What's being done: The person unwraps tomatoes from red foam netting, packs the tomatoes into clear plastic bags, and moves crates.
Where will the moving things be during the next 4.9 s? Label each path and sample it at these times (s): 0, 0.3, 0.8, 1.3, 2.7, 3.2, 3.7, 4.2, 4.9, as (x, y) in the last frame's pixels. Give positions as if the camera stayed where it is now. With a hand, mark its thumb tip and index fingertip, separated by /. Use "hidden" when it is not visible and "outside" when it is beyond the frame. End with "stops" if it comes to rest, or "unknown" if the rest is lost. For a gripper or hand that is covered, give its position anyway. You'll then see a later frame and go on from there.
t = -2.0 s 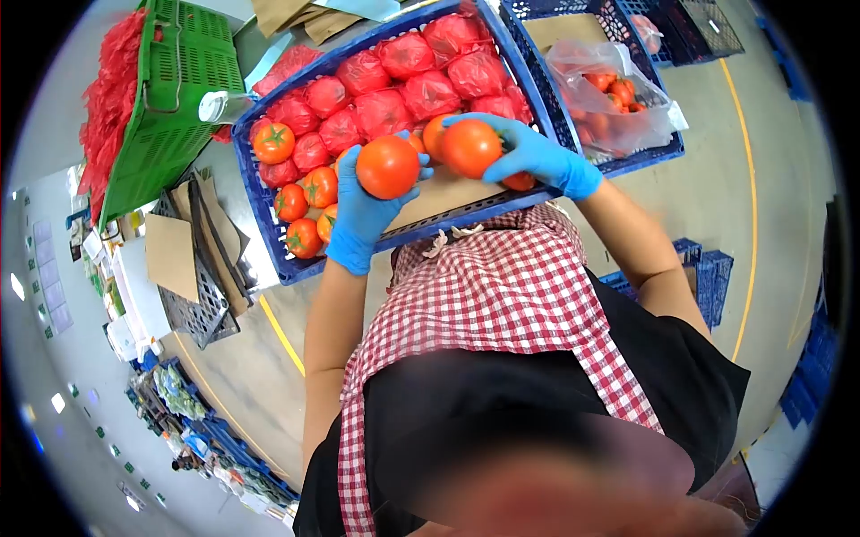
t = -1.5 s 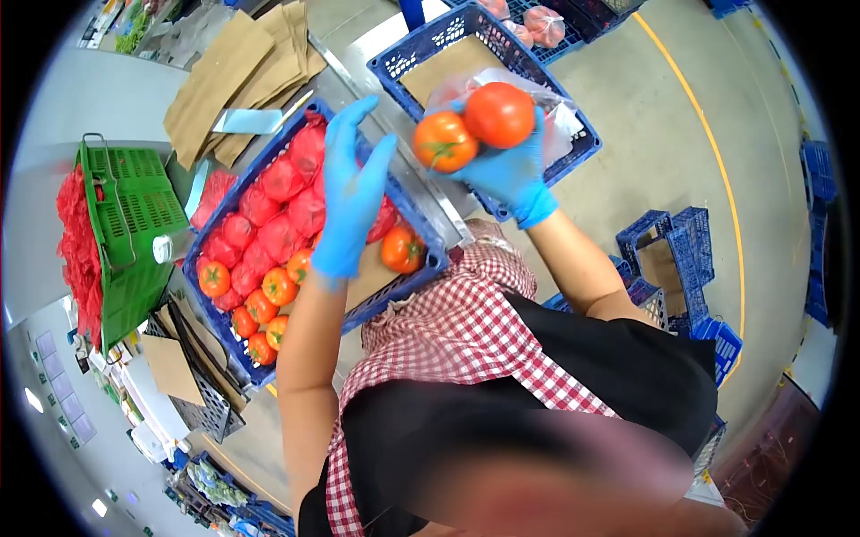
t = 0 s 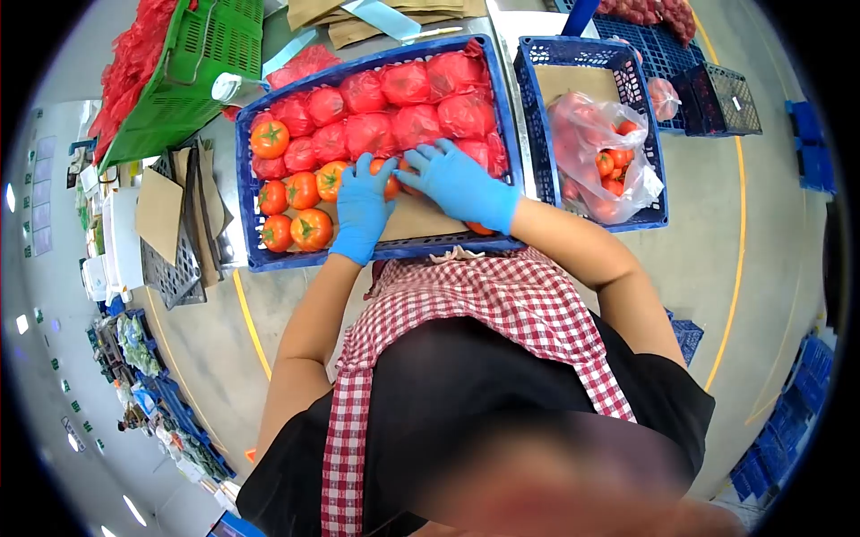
red tomato: (380, 177) (367, 188) (670, 142) (645, 175) hidden hidden hidden hidden hidden
red tomato: (411, 173) (423, 169) (624, 141) (628, 184) hidden hidden hidden hidden hidden
red tomato: (333, 180) (333, 180) (333, 180) (333, 180) (371, 175) (517, 104) (687, 180) (621, 144) hidden
red tomato: (482, 223) (482, 223) (482, 223) hidden (509, 219) (573, 144) (646, 170) hidden hidden
clear plastic bag of tomatoes: (602, 158) (602, 158) (602, 158) (583, 157) (636, 151) (636, 151) (632, 157) (627, 156) (597, 154)
left hand: (397, 201)/(391, 160) (349, 184)/(362, 161) (626, 125)/(621, 86) (616, 151)/(626, 129) (385, 183)/(355, 155) (520, 138)/(500, 67) (630, 154)/(647, 125) (631, 111)/(625, 111) (348, 107)/(330, 91)
right hand: (427, 184)/(405, 166) (434, 170)/(416, 147) (696, 163)/(666, 120) (662, 177)/(646, 173) (509, 209)/(509, 204) (634, 182)/(575, 117) (695, 192)/(674, 163) (610, 149)/(628, 145) (606, 182)/(610, 171)

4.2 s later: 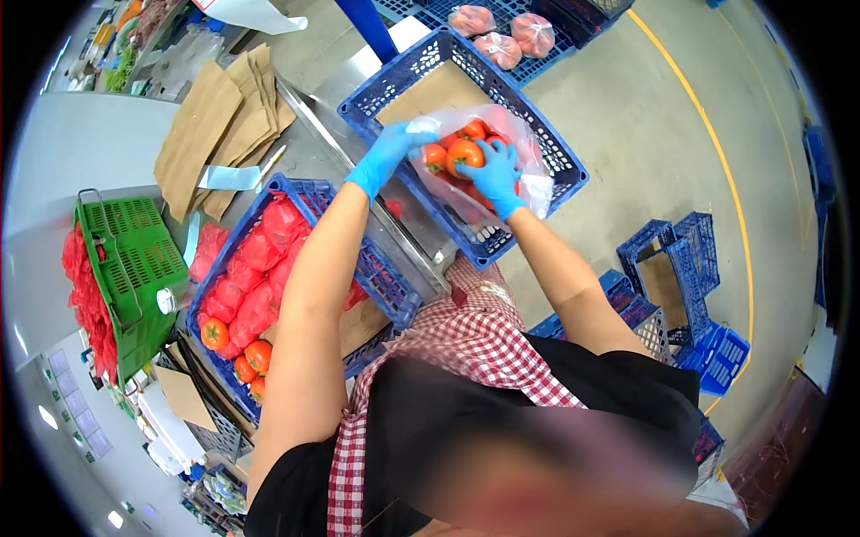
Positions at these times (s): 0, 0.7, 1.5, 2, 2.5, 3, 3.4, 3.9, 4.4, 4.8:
red tomato: (259, 356) (259, 356) (276, 323) (299, 281) (453, 194) hidden hidden hidden hidden hidden
red tomato: hidden hidden (284, 377) (264, 341) (497, 170) (488, 159) (463, 158) hidden hidden hidden
red tomato: (259, 391) (259, 391) (259, 391) (259, 391) (259, 391) (259, 391) (259, 391) (259, 391) (259, 391) (289, 386)
clear plastic bag of tomatoes: (481, 161) (464, 172) (487, 157) (487, 157) (487, 157) (487, 164) (483, 167) (468, 170) (474, 174) (474, 174)
left hand: (434, 134)/(436, 132) (230, 311)/(215, 305) (296, 393)/(265, 376) (246, 377)/(262, 324) (443, 219)/(415, 159) (461, 128)/(465, 133) (421, 142)/(428, 141) (279, 248)/(254, 224) (267, 380)/(237, 385) (257, 381)/(236, 383)
right hand: (460, 170)/(480, 146) (463, 215)/(461, 201) (269, 368)/(259, 368) (295, 306)/(273, 288) (525, 176)/(474, 153) (495, 151)/(491, 155) (451, 148)/(451, 149) (490, 218)/(487, 204) (286, 318)/(268, 307) (287, 404)/(267, 413)

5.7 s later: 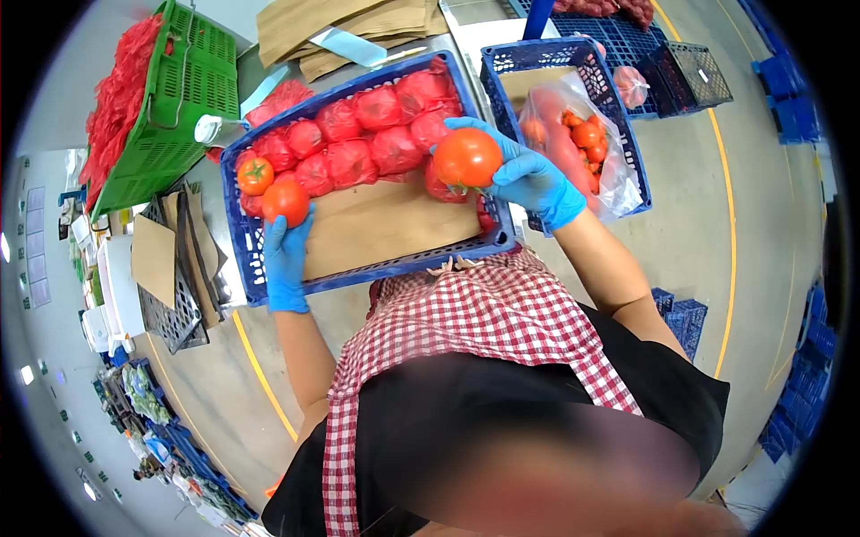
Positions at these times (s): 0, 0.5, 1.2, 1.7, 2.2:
red tomato: (285, 203) (513, 116) (567, 152) hidden hidden
red tomato: (468, 158) (600, 155) (619, 167) stops
left hand: (273, 217)/(277, 196) (509, 110)/(516, 106) (573, 138)/(568, 133) (568, 97)/(563, 53) (563, 89)/(567, 103)
right hand: (492, 179)/(440, 127) (595, 150)/(598, 142) (612, 181)/(624, 168) (606, 188)/(629, 190) (634, 187)/(628, 175)

